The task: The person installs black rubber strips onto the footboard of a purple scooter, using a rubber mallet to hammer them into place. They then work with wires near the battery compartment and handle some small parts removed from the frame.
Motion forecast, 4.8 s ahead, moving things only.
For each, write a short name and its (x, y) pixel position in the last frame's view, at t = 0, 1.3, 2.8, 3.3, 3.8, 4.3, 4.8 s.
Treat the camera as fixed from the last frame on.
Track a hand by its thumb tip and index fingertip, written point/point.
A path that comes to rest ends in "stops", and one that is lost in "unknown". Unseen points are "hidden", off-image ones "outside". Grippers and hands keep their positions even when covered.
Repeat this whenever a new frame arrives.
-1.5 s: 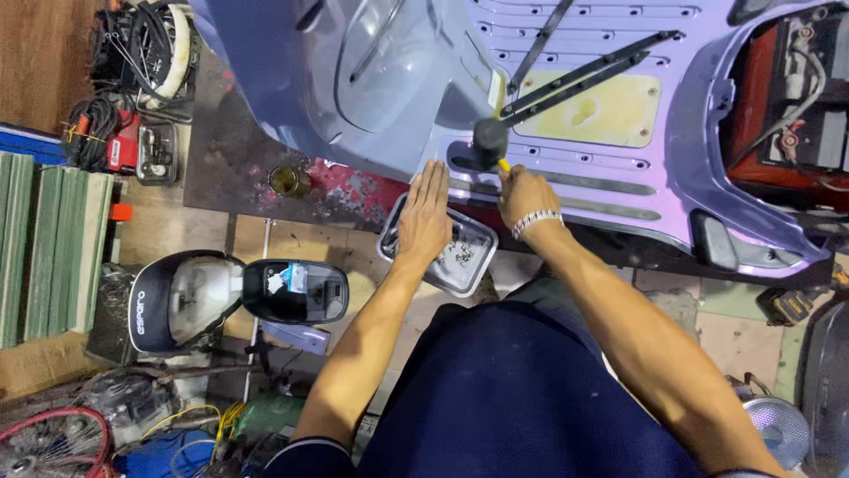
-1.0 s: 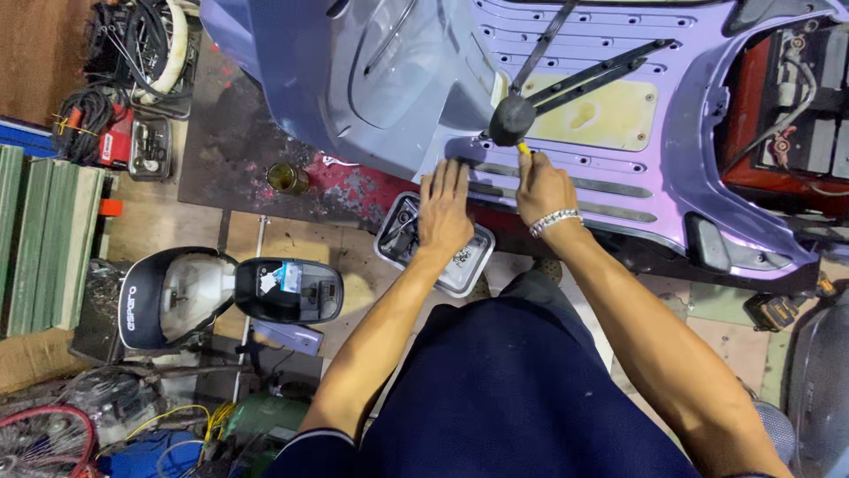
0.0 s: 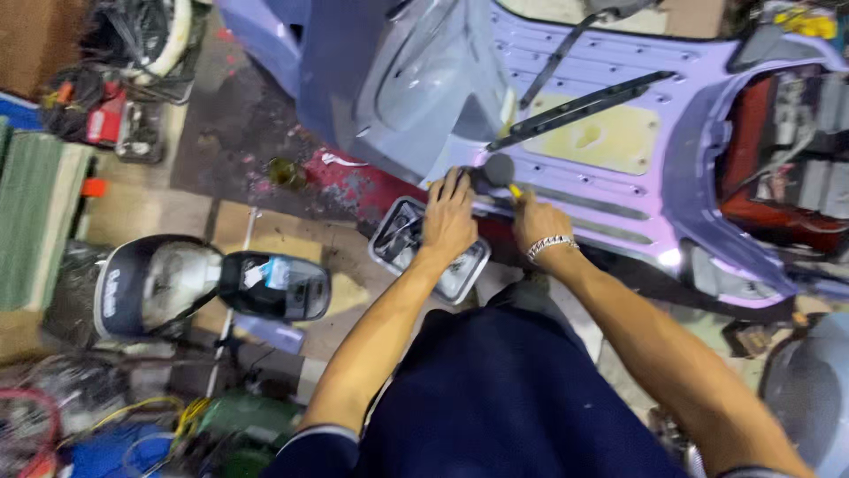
rubber mallet with yellow handle: (509, 183) (560, 177) (633, 205) (637, 217) (671, 243) (669, 236) (654, 224)
left hand: (465, 217)/(467, 180) (480, 231)/(499, 186) (562, 247)/(584, 203) (560, 242)/(593, 198) (604, 208)/(589, 200) (602, 208)/(582, 197) (590, 207)/(568, 188)
right hand: (518, 198)/(526, 190) (562, 199)/(571, 208) (638, 218)/(644, 231) (637, 235)/(645, 244) (657, 257)/(655, 275) (657, 251)/(654, 268) (644, 240)/(648, 251)

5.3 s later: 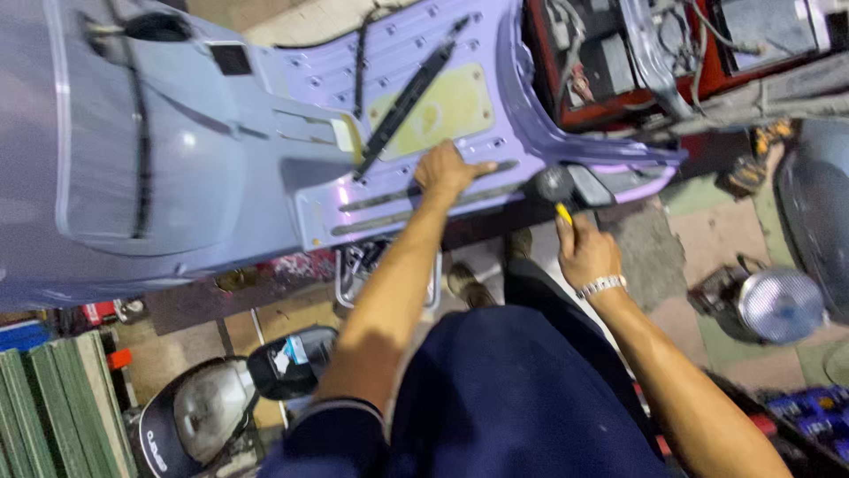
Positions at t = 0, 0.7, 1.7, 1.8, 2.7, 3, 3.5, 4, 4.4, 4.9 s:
rubber mallet with yellow handle: (561, 204) (561, 203) (709, 28) (712, 26) (716, 5) stops
black rubber strip: (361, 60) (361, 60) (361, 60) (361, 60) (395, 102) (397, 111) (393, 94) (357, 103) (396, 76) (392, 84)
black rubber strip: (402, 112) (402, 112) (402, 112) (402, 112) (402, 112) (402, 112) (406, 108) (367, 161) (370, 155) (412, 184)
left hand: (492, 172)/(449, 156) (459, 172)/(445, 173) (475, 203)/(439, 175) (443, 195)/(413, 177) (391, 184)/(391, 177) (424, 182)/(422, 173) (379, 146)/(377, 141) (378, 204)/(372, 191) (392, 202)/(382, 203) (458, 218)/(470, 228)
right hand: (555, 217)/(566, 227) (563, 214)/(573, 221) (736, 53)/(723, 64) (736, 56)/(725, 66) (527, 159)/(527, 148) (444, 166)/(447, 165) (440, 134)/(440, 126) (388, 171)/(382, 148) (416, 105)/(415, 90) (431, 202)/(438, 198)

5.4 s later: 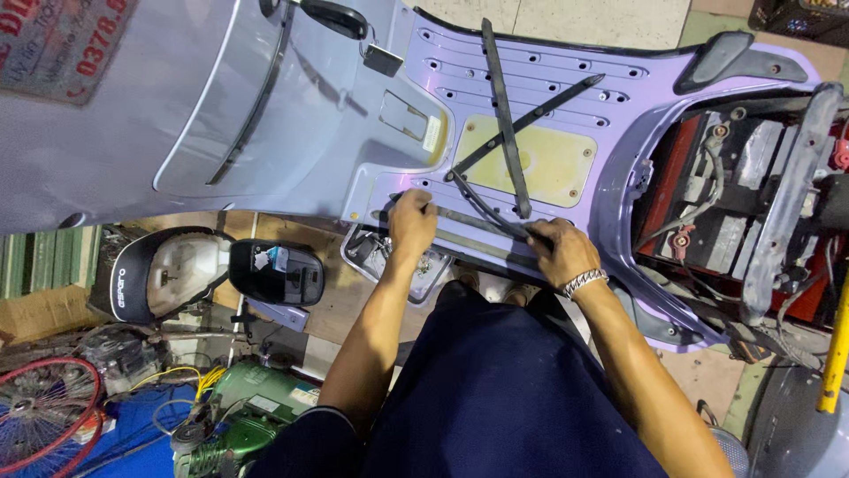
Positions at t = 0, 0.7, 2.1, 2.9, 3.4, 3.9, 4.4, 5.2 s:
black rubber strip: (494, 216) (476, 218) hidden hidden hidden (567, 146) (567, 146) hidden
left hand: (431, 202)/(428, 195) (436, 191)/(432, 185) outside outside outside outside outside (642, 5)/(639, 12)
right hand: (531, 242)/(529, 230) (521, 245)/(514, 229) outside outside outside outside outside outside

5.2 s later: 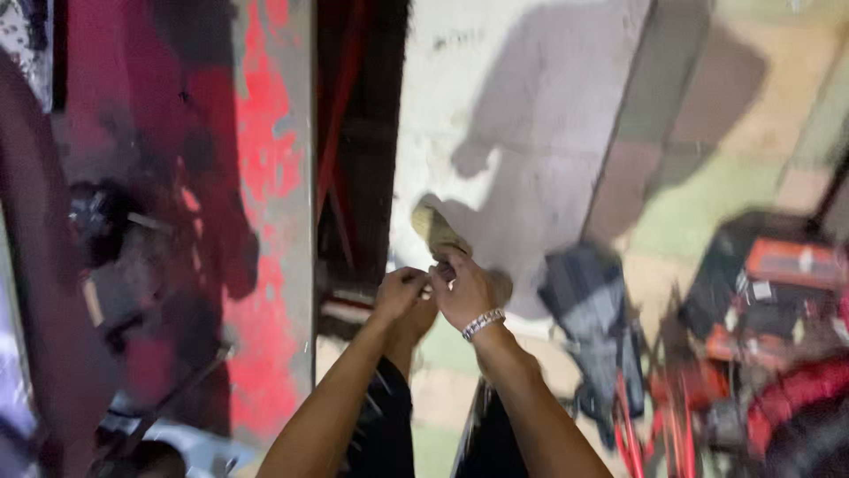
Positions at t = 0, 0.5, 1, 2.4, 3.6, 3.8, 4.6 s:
black rubber strip: hidden hidden (355, 139) outside outside outside outside
left hand: (424, 282)/(425, 279) (369, 118)/(358, 120) (370, 117)/(359, 119) outside outside outside outside
right hand: (437, 273)/(445, 258) (415, 147)/(415, 142) (423, 145)/(423, 144) outside outside outside outside

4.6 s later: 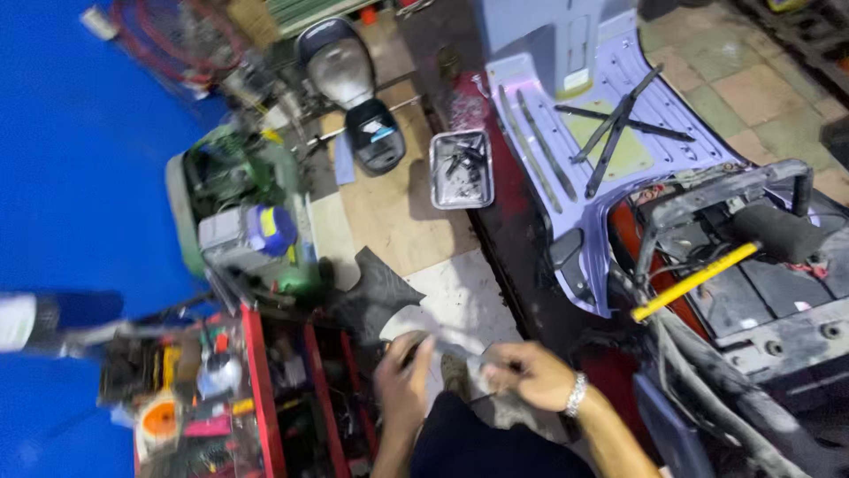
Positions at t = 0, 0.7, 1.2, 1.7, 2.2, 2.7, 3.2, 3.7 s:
black rubber strip: (617, 113) (634, 64) (682, 7) (672, 61) outside stops
black rubber strip: (609, 149) (609, 121) (648, 17) (671, 66) outside stops
black rubber strip: (627, 122) (627, 122) (673, 70) (655, 97) (655, 40) stops
black rubber strip: (458, 348) (596, 214) (597, 198) (581, 182) (549, 106) (548, 99) (583, 118) (631, 116)
left hand: (430, 339)/(427, 332) (618, 138)/(618, 97) (660, 73)/(665, 79) (627, 114)/(664, 114) (548, 80)/(543, 90) (539, 81)/(540, 77) (551, 97)/(551, 116) (557, 103)/(564, 138)
right hand: (486, 361)/(492, 371) (588, 225)/(586, 225) (586, 207)/(586, 211) (570, 186)/(577, 195) (558, 111)/(565, 117) (547, 107)/(553, 120) (604, 93)/(594, 93) (686, 110)/(687, 105)

